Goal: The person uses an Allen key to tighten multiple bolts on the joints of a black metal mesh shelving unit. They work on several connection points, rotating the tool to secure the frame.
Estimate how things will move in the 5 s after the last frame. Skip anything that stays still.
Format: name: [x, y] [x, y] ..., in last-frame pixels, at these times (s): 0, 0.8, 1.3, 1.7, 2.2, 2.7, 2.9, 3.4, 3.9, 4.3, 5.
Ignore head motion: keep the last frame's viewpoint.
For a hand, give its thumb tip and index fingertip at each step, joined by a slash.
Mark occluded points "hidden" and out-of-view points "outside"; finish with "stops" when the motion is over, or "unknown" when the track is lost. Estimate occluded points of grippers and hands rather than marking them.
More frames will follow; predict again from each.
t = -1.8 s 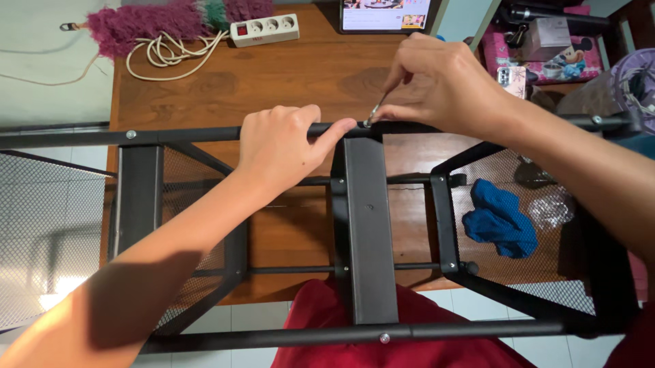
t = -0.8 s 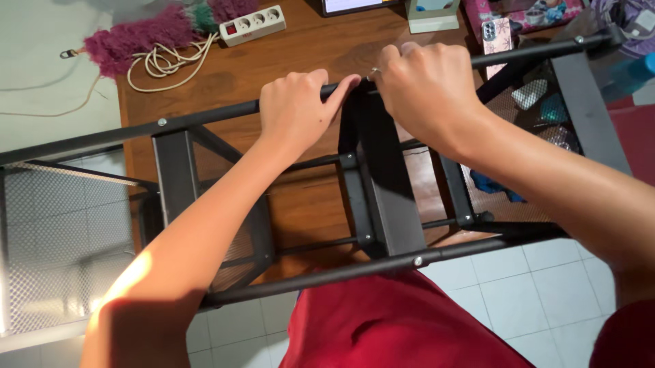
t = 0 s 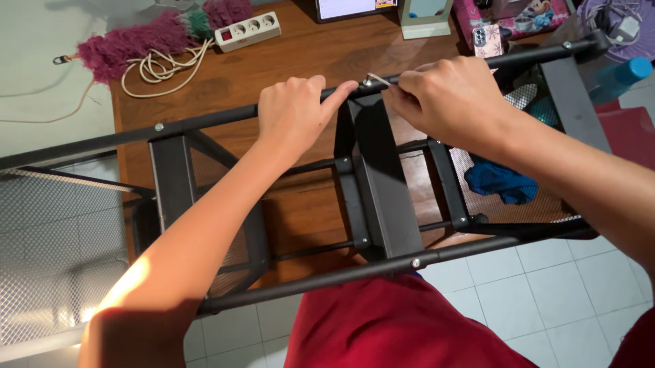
silver Allen key: [381, 80] [376, 93] [377, 103] [364, 101] [358, 91] [355, 90] [353, 84] [357, 75] [372, 75] [375, 64] [387, 64]
left hand: [356, 87]/[313, 106] [352, 84]/[314, 106] [345, 97]/[318, 115] [346, 99]/[316, 120] [343, 96]/[328, 122] [336, 98]/[317, 115] [329, 84]/[337, 91] [355, 63]/[323, 98] [373, 62]/[337, 79] [329, 83]/[313, 123] [336, 104]/[284, 119]
right hand: [389, 94]/[414, 96] [405, 100]/[383, 54] [388, 121]/[373, 88] [365, 121]/[380, 85] [355, 109]/[375, 84] [377, 93]/[413, 103] [376, 99]/[418, 106] [374, 108]/[426, 106] [373, 108]/[419, 106] [387, 82]/[378, 48] [387, 82]/[403, 52]

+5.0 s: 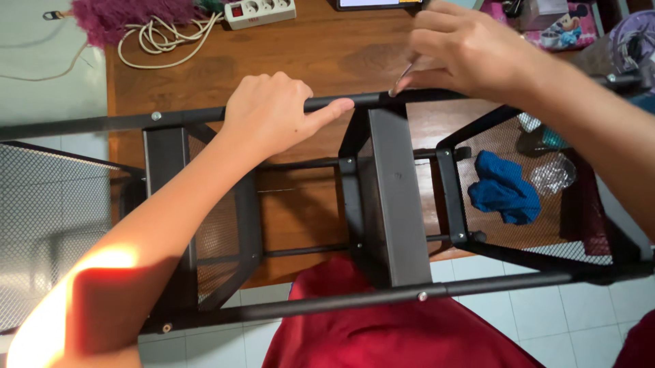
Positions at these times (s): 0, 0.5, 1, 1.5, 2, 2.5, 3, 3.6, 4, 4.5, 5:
silver Allen key: [405, 72] [405, 76] [404, 80] [398, 85] [403, 99] [398, 102] [399, 105] [393, 106] [386, 101] [370, 93] [377, 85]
left hand: [345, 109]/[287, 116] [349, 103]/[285, 112] [362, 96]/[307, 109] [363, 98]/[311, 105] [363, 97]/[312, 105] [358, 99]/[309, 109] [359, 100]/[312, 111] [360, 101]/[313, 111] [361, 100]/[313, 110] [361, 106]/[313, 109] [357, 104]/[318, 106]
right hand: [404, 91]/[425, 61] [400, 90]/[430, 78] [416, 92]/[442, 95] [400, 102]/[424, 129] [441, 114]/[445, 96] [413, 125]/[387, 73] [414, 127]/[384, 93] [401, 128]/[388, 92] [385, 127]/[399, 87] [359, 105]/[400, 81] [352, 85]/[400, 78]

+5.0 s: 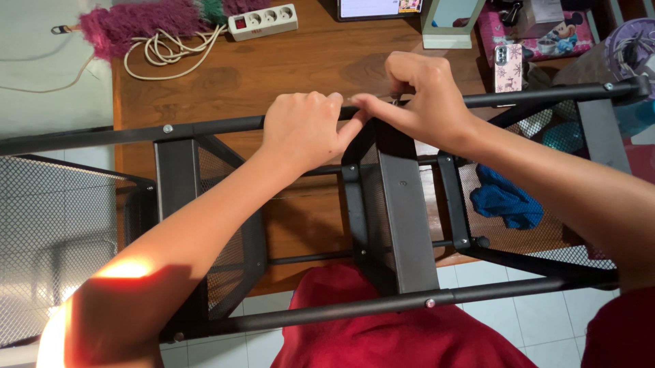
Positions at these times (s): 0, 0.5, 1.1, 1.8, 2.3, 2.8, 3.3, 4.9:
silver Allen key: [384, 99] [371, 87] [355, 74] [385, 99] [384, 98] [385, 92] [389, 92] hidden
left hand: [364, 118]/[326, 119] [367, 114]/[326, 120] [364, 118]/[321, 124] [356, 122]/[317, 125] [350, 123]/[314, 124] [353, 122]/[312, 128] [353, 121]/[308, 127] [369, 82]/[331, 75]
right hand: [361, 100]/[406, 93] [366, 68]/[414, 88] [362, 81]/[370, 70] [379, 119]/[357, 93] [370, 114]/[383, 84] [389, 116]/[379, 77] [394, 109]/[396, 84] unknown

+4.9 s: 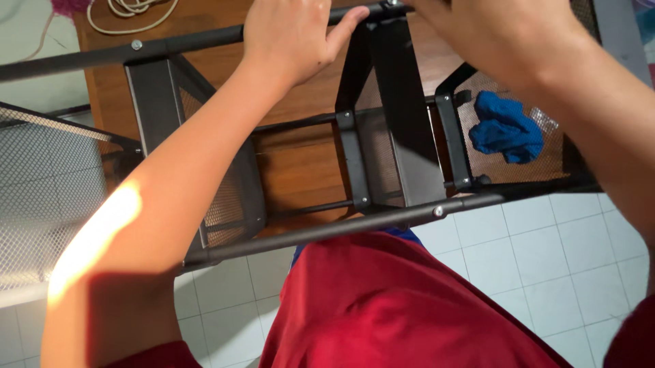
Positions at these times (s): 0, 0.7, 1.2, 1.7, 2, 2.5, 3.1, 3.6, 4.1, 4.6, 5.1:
silver Allen key: hidden hidden [416, 3] [408, 9] [405, 11] [404, 24] [398, 26] [361, 6] outside outside outside

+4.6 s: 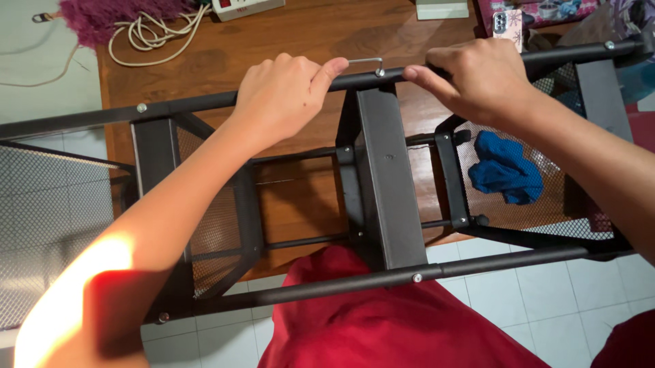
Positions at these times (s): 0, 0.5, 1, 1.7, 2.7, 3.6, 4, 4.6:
silver Allen key: [364, 60] [365, 57] [372, 54] [387, 39] [393, 62] [401, 64] [395, 63] [415, 69]
left hand: [341, 64]/[306, 103] [346, 48]/[303, 101] [362, 39]/[317, 60] [352, 73]/[300, 108] [353, 89]/[297, 100] [357, 84]/[299, 92] stops
right hand: [409, 78]/[449, 85] [408, 81]/[449, 90] [402, 82]/[445, 88] [420, 73]/[406, 31] [394, 68]/[414, 51] [414, 79]/[411, 64] [420, 80]/[399, 58] [452, 65]/[430, 45]

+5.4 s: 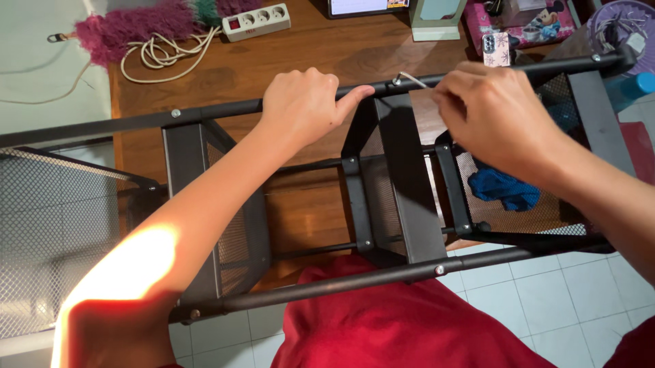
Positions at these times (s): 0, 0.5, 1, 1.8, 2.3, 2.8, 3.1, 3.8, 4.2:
silver Allen key: [414, 81] [403, 91] [393, 81] [380, 86] [378, 86] [373, 73] [371, 69] [367, 68] [364, 66]
left hand: [370, 91]/[317, 109] [382, 92]/[329, 101] [410, 110]/[351, 113] [379, 103]/[331, 114] [372, 105]/[341, 110] [359, 77]/[342, 98] [360, 70]/[344, 84] [346, 94]/[308, 103] [343, 102]/[308, 102]
right hand: [436, 97]/[442, 98] [442, 72]/[453, 67] [418, 89]/[438, 80] [416, 94]/[446, 93] [419, 96]/[452, 97] [419, 95]/[454, 97] [417, 96]/[452, 99] [422, 75]/[432, 61] [384, 74]/[389, 65]

